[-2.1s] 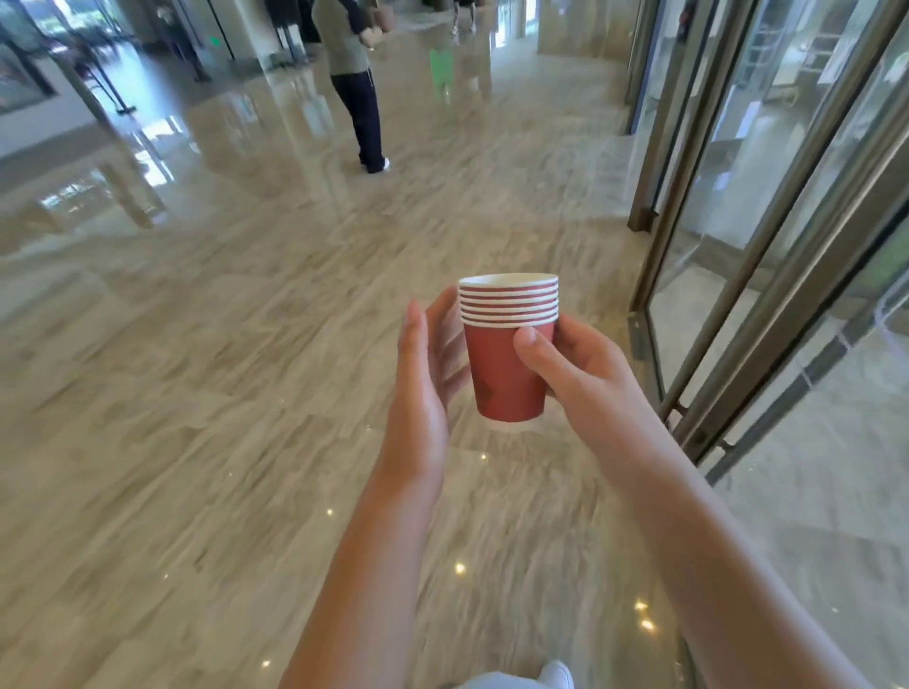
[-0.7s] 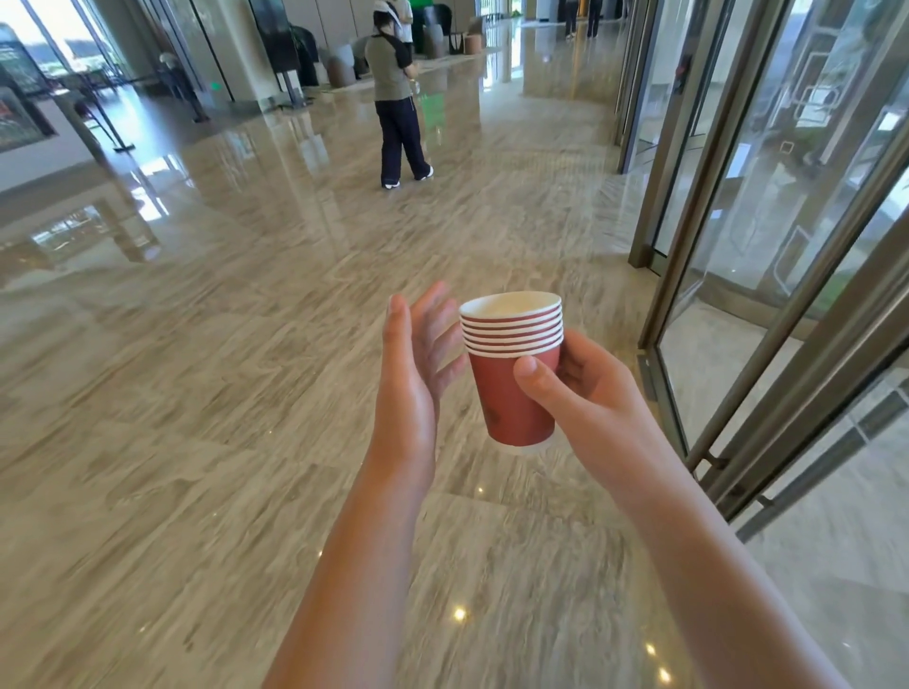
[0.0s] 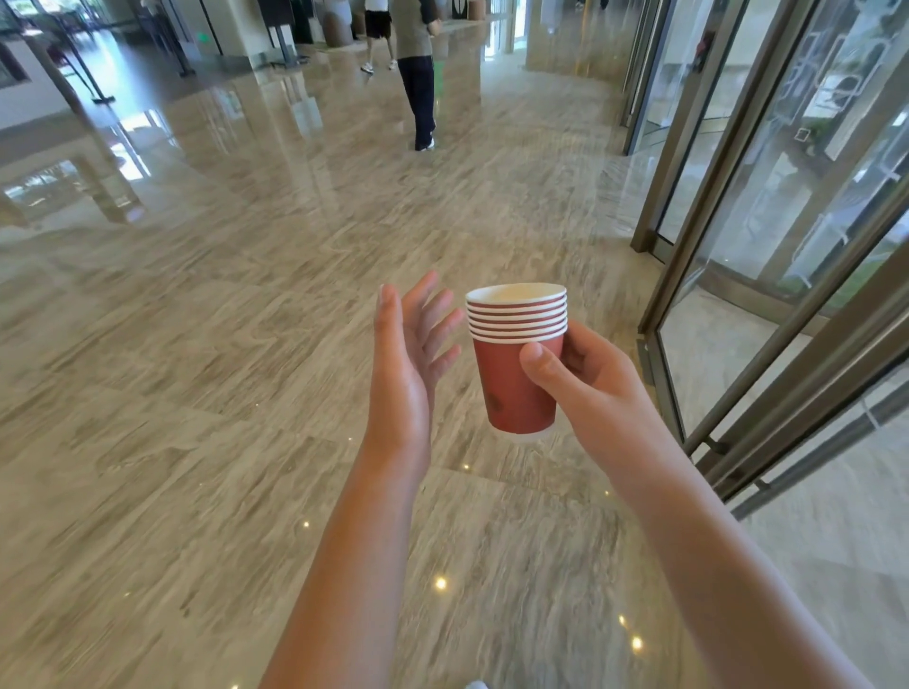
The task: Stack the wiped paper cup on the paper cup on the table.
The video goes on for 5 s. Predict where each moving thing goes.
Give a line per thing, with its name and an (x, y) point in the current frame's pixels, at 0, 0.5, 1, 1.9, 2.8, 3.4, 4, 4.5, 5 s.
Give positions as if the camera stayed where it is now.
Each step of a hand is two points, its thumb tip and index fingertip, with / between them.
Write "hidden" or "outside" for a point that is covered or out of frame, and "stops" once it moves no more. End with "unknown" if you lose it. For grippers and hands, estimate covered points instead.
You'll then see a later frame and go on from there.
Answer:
stack of red paper cups: (517, 358) (593, 347) (598, 211) (511, 133) (476, 103) (492, 92) (490, 71) (479, 56) (489, 44)
left hand: (391, 288)/(445, 270) (485, 271)/(532, 268) (536, 167)/(552, 176) (469, 99)/(489, 109) (438, 79)/(459, 89) (464, 69)/(476, 83) (465, 51)/(476, 62) (458, 40)/(469, 49) (473, 27)/(484, 36)
right hand: (526, 346)/(511, 333) (605, 333)/(588, 320) (606, 200)/(594, 203) (515, 119)/(512, 128) (479, 92)/(478, 98) (496, 83)/(492, 90) (493, 63)/(489, 71) (481, 49)/(479, 55) (490, 36)/(491, 44)

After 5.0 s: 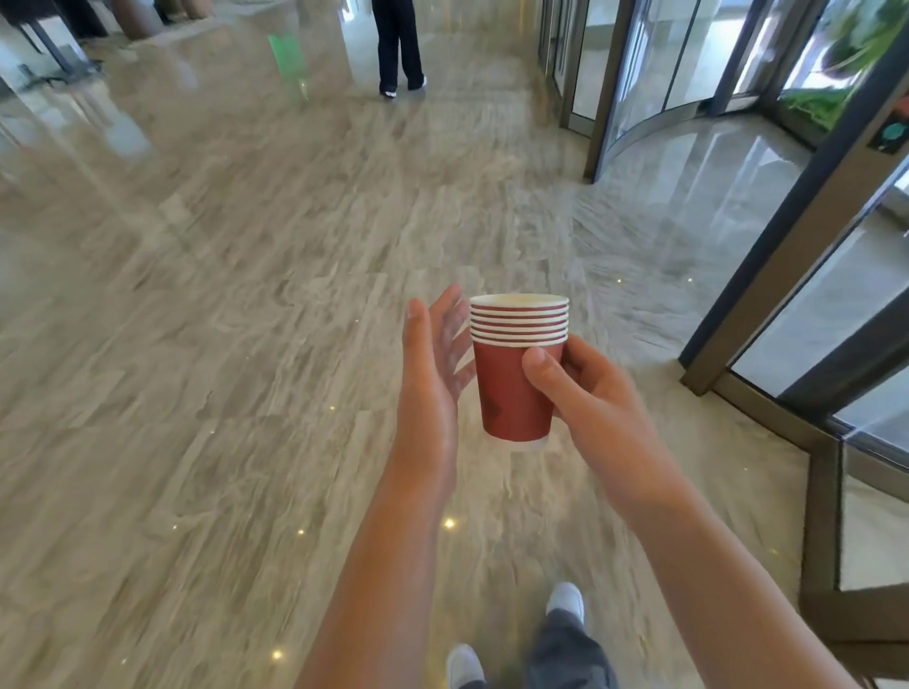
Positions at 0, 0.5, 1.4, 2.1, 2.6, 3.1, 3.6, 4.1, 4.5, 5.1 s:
stack of red paper cups: (517, 368) (626, 130) (744, 10) outside (509, 1) outside outside outside outside outside
left hand: (417, 302)/(463, 280) (539, 61)/(560, 62) outside outside outside outside outside outside outside outside
right hand: (531, 355)/(511, 337) (647, 110)/(617, 116) outside outside outside outside outside outside outside outside

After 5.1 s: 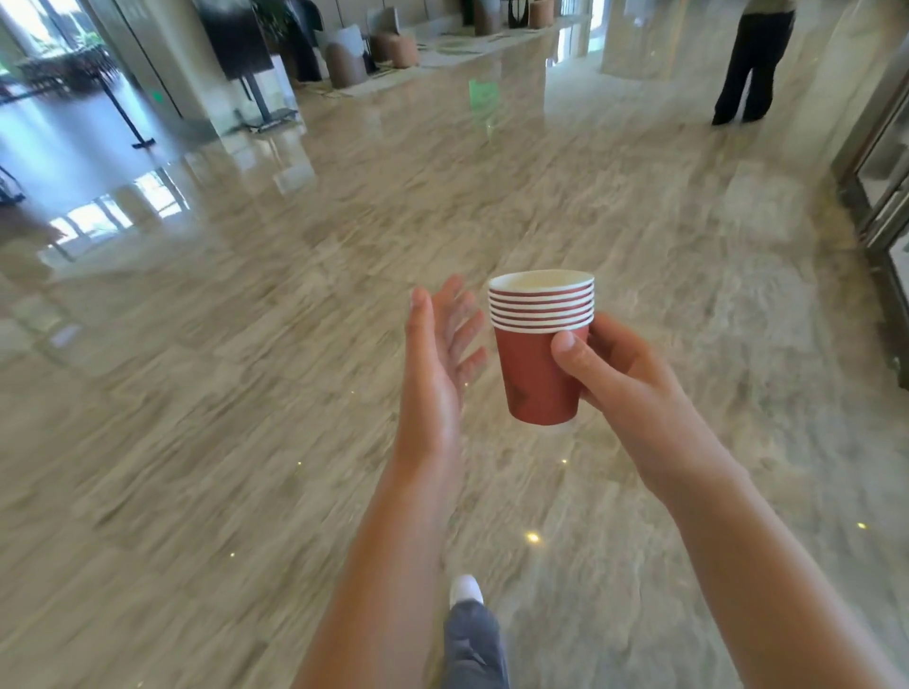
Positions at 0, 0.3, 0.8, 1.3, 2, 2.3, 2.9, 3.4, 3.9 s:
stack of red paper cups: (541, 348) (432, 241) (378, 171) (402, 148) (424, 139) (418, 109) (444, 92) (456, 66) (464, 53)
left hand: (420, 282)/(467, 270) (354, 203)/(394, 199) (313, 148)/(347, 151) (363, 131)/(382, 143) (404, 125)/(420, 133) (397, 106)/(415, 117) (413, 82)/(428, 91) (428, 55)/(439, 62) (441, 41)/(452, 50)
right hand: (554, 338)/(534, 318) (436, 231)/(431, 225) (380, 162)/(377, 160) (403, 146)/(404, 143) (421, 138)/(429, 138) (415, 110)/(423, 107) (442, 90)/(449, 91) (456, 65)/(460, 65) (462, 53)/(468, 52)

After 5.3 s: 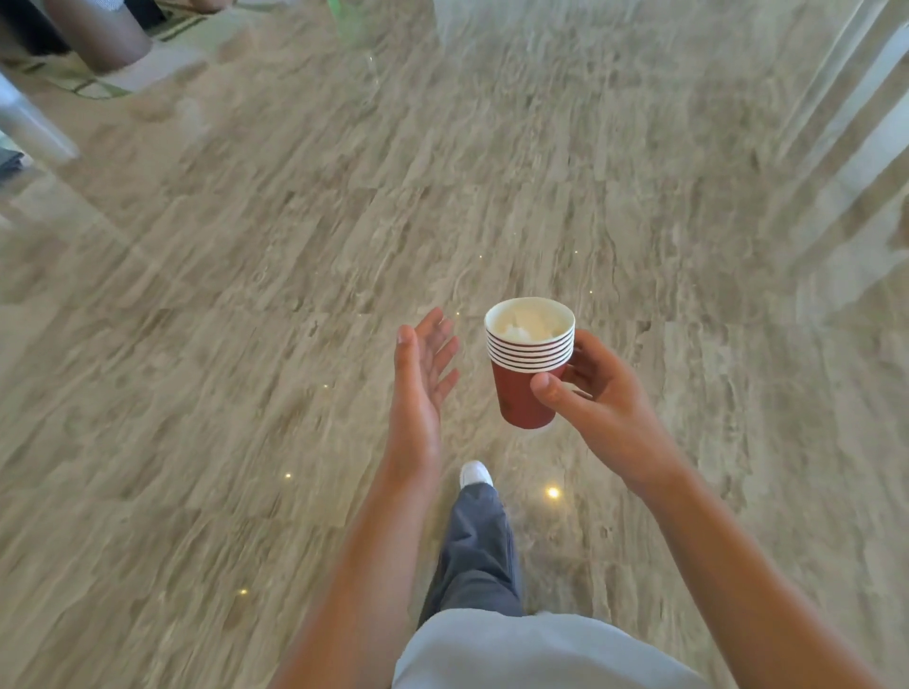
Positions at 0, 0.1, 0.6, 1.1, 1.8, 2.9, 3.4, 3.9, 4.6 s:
stack of red paper cups: (528, 362) (521, 318) (484, 158) (465, 88) outside outside outside outside outside
left hand: (404, 327)/(444, 305) (412, 279)/(448, 267) (413, 119)/(449, 126) (403, 63)/(431, 78) outside outside outside outside outside
right hand: (533, 376)/(535, 335) (519, 326)/(528, 294) (483, 156)/(493, 144) (465, 81)/(472, 80) outside outside outside outside outside

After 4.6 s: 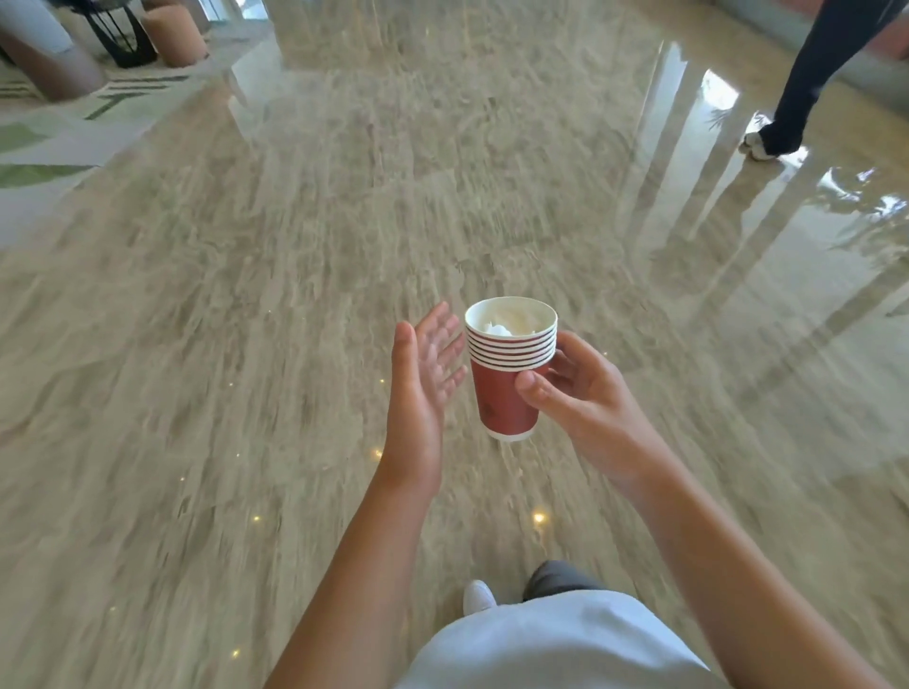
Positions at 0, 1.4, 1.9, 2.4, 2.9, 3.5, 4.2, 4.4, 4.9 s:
stack of red paper cups: (510, 367) (416, 115) (453, 63) (478, 19) outside outside (578, 10) (637, 11) (711, 9)
left hand: (404, 324)/(451, 299) (360, 83)/(383, 94) (416, 35)/(437, 48) outside/(462, 1) outside outside outside/(582, 3) outside/(647, 1) outside
right hand: (518, 373)/(514, 338) (420, 109)/(416, 106) (455, 58)/(457, 59) (477, 13)/(480, 18) outside outside (576, 4)/(588, 9) (634, 6)/(648, 10) (707, 2)/(724, 11)

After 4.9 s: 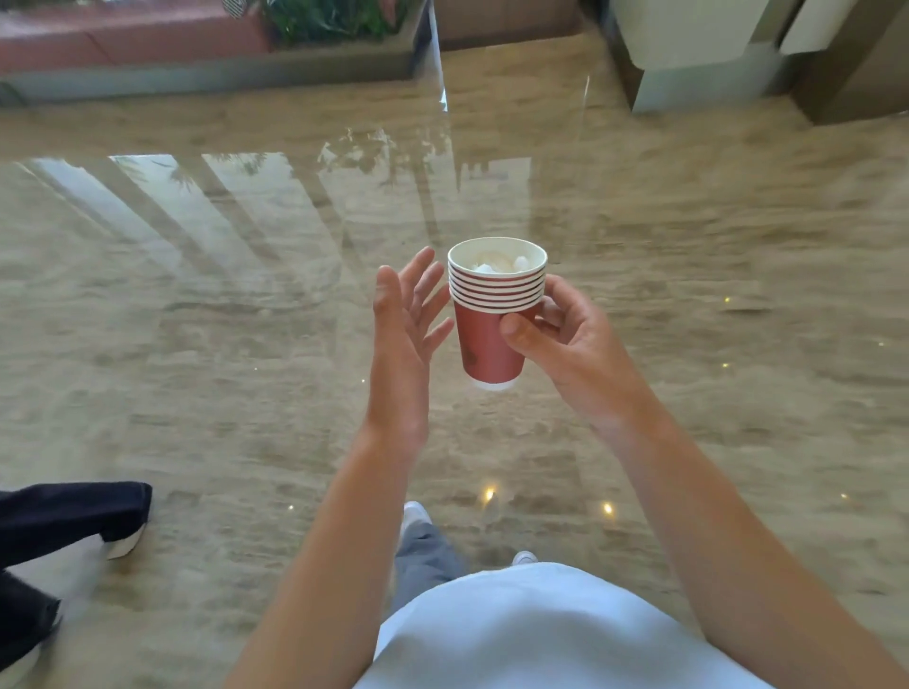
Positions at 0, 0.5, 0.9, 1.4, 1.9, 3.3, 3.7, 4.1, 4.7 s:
stack of red paper cups: (496, 313) (406, 178) (304, 103) (308, 32) outside outside outside outside outside
left hand: (382, 270)/(433, 246) (315, 120)/(371, 117) (199, 45)/(260, 46) outside/(274, 1) outside outside outside outside outside
right hand: (501, 321)/(501, 286) (402, 171)/(426, 154) (293, 91)/(325, 83) (307, 26)/(314, 23) outside outside outside outside outside

